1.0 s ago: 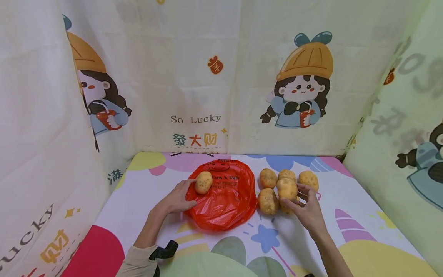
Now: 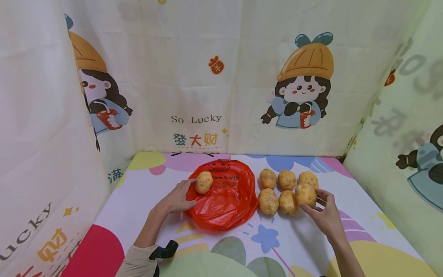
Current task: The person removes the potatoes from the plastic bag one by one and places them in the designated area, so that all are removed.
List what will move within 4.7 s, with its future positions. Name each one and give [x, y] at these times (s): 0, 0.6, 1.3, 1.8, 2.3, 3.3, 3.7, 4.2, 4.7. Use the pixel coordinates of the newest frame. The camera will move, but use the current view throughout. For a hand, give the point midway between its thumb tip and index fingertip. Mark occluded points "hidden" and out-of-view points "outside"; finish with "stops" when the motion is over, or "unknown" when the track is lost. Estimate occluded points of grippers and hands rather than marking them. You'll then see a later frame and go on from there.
oval yellow potato: [306, 195] [310, 200] [312, 205] [312, 205] [315, 203] stops
right hand: [312, 199] [316, 205] [318, 209] [318, 208] [316, 199] [294, 191] [279, 188] [263, 185] [249, 184]

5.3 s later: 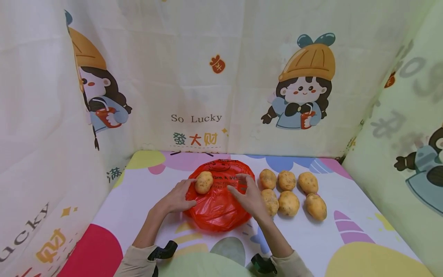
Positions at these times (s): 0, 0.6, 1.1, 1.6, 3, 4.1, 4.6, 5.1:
round yellow potato: [204, 182] [204, 182] [204, 182] [204, 182] [204, 182] [212, 186] [217, 190] [225, 195]
right hand: [232, 183] [220, 182] [212, 184] [207, 184] [203, 182] [211, 186] [217, 190] [225, 195]

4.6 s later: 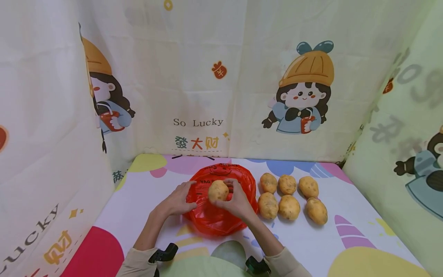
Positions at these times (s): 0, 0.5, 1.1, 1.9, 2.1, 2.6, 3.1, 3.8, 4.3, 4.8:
round yellow potato: [218, 192] [226, 198] [233, 199] [246, 200] [250, 201] [261, 201] [275, 199] [287, 199] [299, 198] [310, 200]
right hand: [218, 193] [226, 198] [234, 201] [247, 203] [252, 203] [263, 203] [277, 202] [290, 202] [303, 201] [313, 202]

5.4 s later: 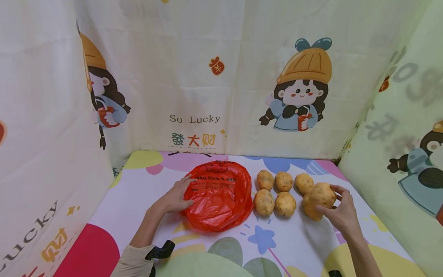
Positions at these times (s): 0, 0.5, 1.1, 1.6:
round yellow potato: [323, 197] [334, 200] [337, 208] hidden
right hand: [327, 199] [338, 202] [341, 209] unknown

